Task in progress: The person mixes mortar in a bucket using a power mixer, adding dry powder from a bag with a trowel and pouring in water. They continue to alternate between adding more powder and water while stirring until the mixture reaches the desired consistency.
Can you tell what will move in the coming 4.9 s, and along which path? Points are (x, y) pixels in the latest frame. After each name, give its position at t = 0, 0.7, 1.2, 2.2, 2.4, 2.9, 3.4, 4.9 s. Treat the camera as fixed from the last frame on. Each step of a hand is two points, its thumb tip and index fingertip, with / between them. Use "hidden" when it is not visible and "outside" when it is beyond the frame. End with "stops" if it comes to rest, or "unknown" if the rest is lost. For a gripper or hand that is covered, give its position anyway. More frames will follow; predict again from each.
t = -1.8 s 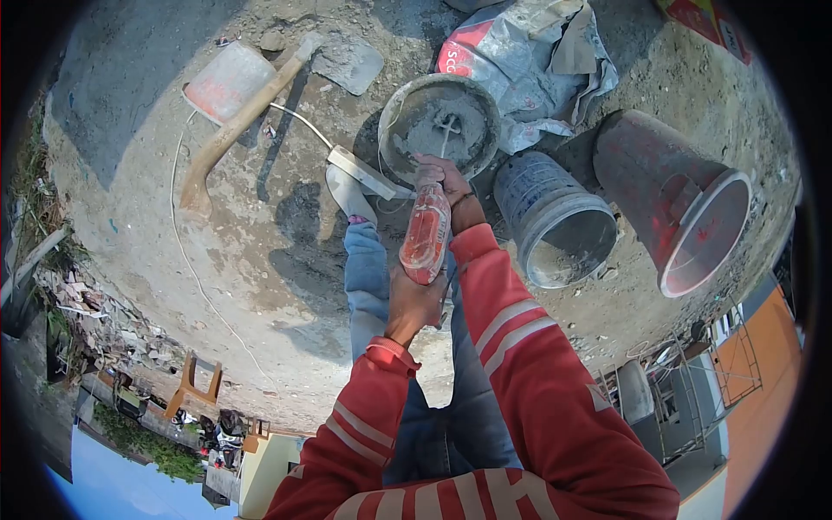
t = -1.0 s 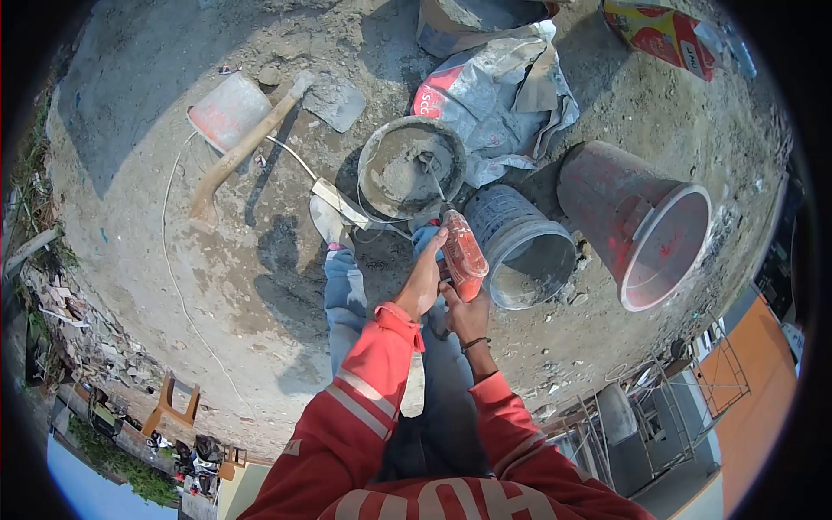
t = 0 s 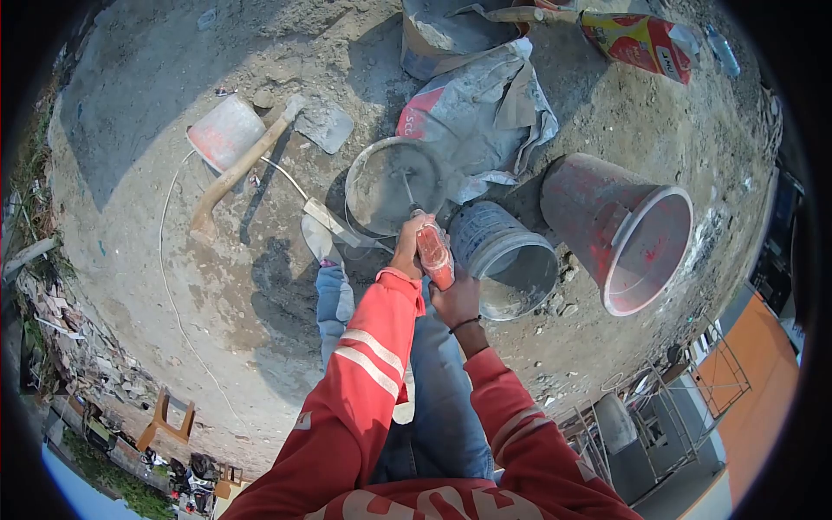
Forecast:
red power drill mixer: (433, 251) (425, 248) (411, 251) (400, 264) (379, 266) (355, 267) (356, 264) (357, 259)
wooden-handled trowel: (517, 14) (517, 14) (517, 14) (517, 14) (517, 14) (517, 14) hidden (494, 18)
left hand: (426, 213)/(432, 222) (417, 209)/(419, 216) (404, 211)/(412, 218) (390, 227)/(396, 231) (379, 226)/(382, 237) (364, 294)/(366, 278) (363, 299)/(348, 288) (374, 287)/(353, 262)
right hand: (433, 279)/(444, 276) (423, 278)/(436, 273) (412, 284)/(425, 276) (403, 297)/(415, 285) (366, 292)/(382, 284) (402, 285)/(398, 286) (354, 205)/(358, 211) (511, 18)/(508, 8)

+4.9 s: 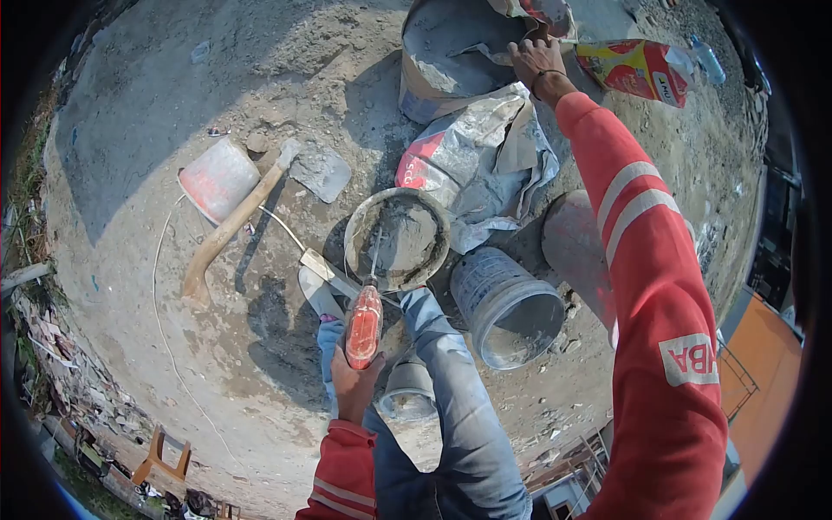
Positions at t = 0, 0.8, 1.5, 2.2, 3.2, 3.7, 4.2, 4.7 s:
red power drill mixer: (363, 326) (348, 321) (346, 328) (342, 329) (340, 345) (332, 348) (331, 346) (360, 341)
wooden-handled trowel: (501, 57) (442, 237) (400, 250) (403, 276) (403, 229) stops
left hand: (383, 356)/(358, 329) (367, 349)/(336, 323) (362, 356)/(337, 330) (359, 355)/(334, 329) (357, 369)/(328, 344) (351, 369)/(318, 344) (347, 371)/(319, 343) (376, 365)/(360, 353)
right hand: (519, 57)/(515, 46) (448, 266)/(458, 256) (400, 271)/(407, 270) (402, 284)/(411, 280) (299, 192)/(307, 176) (159, 238)/(176, 208) (169, 195)/(177, 193) (611, 298)/(610, 296)

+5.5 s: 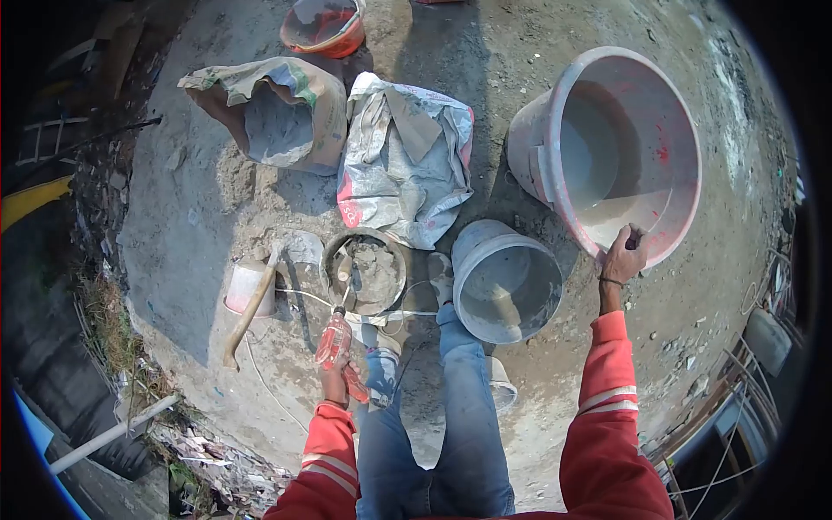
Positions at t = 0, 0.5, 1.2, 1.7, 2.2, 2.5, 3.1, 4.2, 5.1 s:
red power drill mixer: (334, 344) (326, 334) (323, 327) (322, 329) (307, 341) (298, 348) (296, 350) (295, 351) (305, 346)
small red bucket with wire handle: (322, 26) (322, 26) (338, 39) (381, 77) (349, 281) (374, 292) (391, 279) (350, 296) (655, 303)
left hand: (345, 355)/(344, 352) (343, 346)/(339, 345) (336, 339)/(327, 332) (338, 341)/(332, 338) (319, 352)/(304, 346) (307, 359)/(300, 355) (306, 360)/(302, 354) (305, 361)/(293, 355) (310, 357)/(307, 354)
right hand: (623, 225)/(627, 225) (375, 73)/(380, 79) (314, 41)/(321, 43) (325, 31)/(328, 38) (356, 289)/(358, 291) (394, 305)/(392, 294) (434, 330)/(434, 312) (361, 328)/(365, 315) (671, 422)/(680, 387)

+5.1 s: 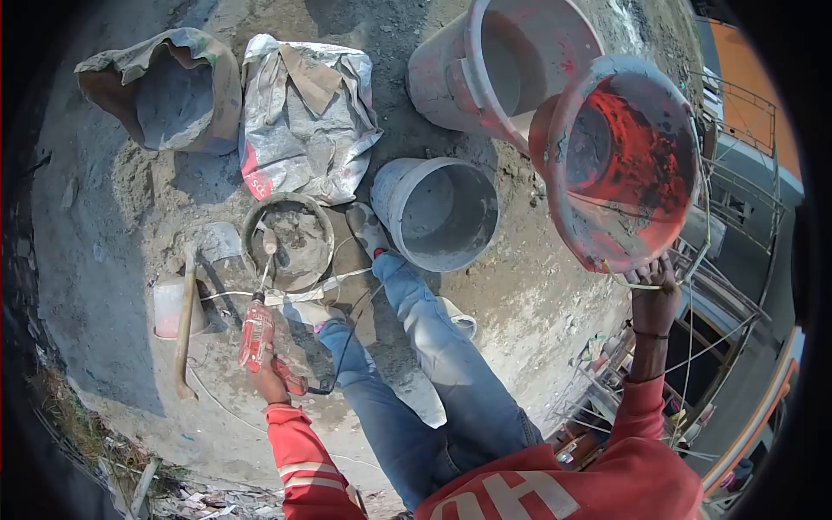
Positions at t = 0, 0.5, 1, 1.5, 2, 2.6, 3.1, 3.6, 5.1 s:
red power drill mixer: (256, 337) (260, 332) (272, 322) (306, 338) (292, 355) (280, 356) (245, 342) (239, 348) (297, 346)
wooden-handled trowel: (268, 239) (268, 239) (268, 239) (261, 239) (279, 242) (301, 234) (309, 243) (301, 236) (283, 239)
small red bucket with wire handle: (616, 162) (562, 223) (487, 170) stops
left hand: (266, 347)/(261, 345) (267, 339)/(267, 339) (259, 339)/(272, 325) (331, 346)/(296, 339) (317, 365)/(281, 354) (303, 364)/(269, 353) (259, 353)/(243, 340) (249, 357)/(243, 345) (323, 356)/(285, 347)
right hand: (663, 271)/(656, 241) (568, 270)/(567, 264) (505, 230)/(503, 241) (263, 255)/(267, 240) (275, 258)/(274, 242) (299, 255)/(310, 245) (302, 244)/(305, 250) (307, 261)/(311, 252) (294, 249)/(290, 242)

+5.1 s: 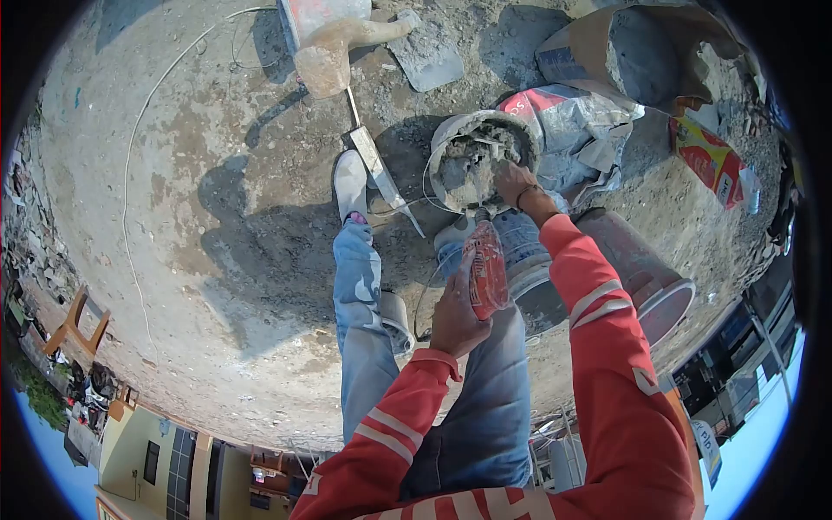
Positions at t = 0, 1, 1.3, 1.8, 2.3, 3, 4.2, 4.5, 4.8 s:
red power drill mixer: (485, 269) (524, 175) (543, 188) (549, 207) (557, 212) (521, 187) (513, 191) (523, 204) (525, 212)
wooden-handled trowel: (494, 162) (488, 185) (483, 194) stops
small red bucket with wire handle: (580, 312) (580, 312) (580, 312) (537, 302) (537, 336) (575, 336) (569, 300) (527, 375) (531, 368)
left hand: (489, 308)/(471, 250) (525, 204)/(516, 195) (539, 210)/(529, 201) (558, 228)/(532, 211) (563, 232)/(540, 215) (521, 217)/(513, 197) (507, 220)/(499, 200) (517, 230)/(507, 216) (520, 240)/(510, 222)
right hand: (496, 182)/(495, 172) (486, 178)/(477, 183) (585, 308)/(578, 302) (518, 326)/(508, 319) (528, 368)/(525, 365) (598, 400)/(597, 394) (602, 377)/(597, 375) (521, 421)/(520, 415) (517, 394)/(508, 383)

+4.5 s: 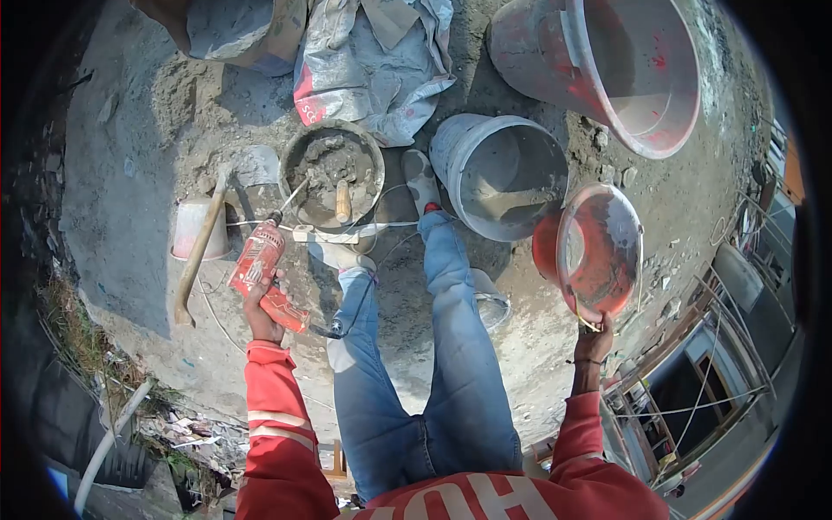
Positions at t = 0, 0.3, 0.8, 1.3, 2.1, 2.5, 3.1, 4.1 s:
red power drill mixer: (257, 259) (265, 258) (261, 264) (260, 279) (247, 280) (237, 264) (235, 245) (236, 246)
wooden-handled trowel: (342, 199) (342, 199) (341, 197) (346, 171) (373, 199) (358, 206) hidden (348, 195)
small red bucket with wire handle: (591, 251) (609, 229) (568, 218) stops
left hand: (263, 279)/(269, 267) (271, 279)/(276, 265) (275, 285)/(281, 274) (275, 294)/(271, 280) (258, 297)/(258, 281) (246, 285)/(247, 267) (246, 264)/(246, 250) (244, 262)/(247, 250)
right hand: (610, 315)/(605, 308) (600, 279)/(585, 272) (336, 193)/(352, 196) (353, 175)/(363, 162) (386, 205)/(388, 201) (363, 206)/(364, 203) (312, 200)/(303, 205) (342, 183)/(339, 192)

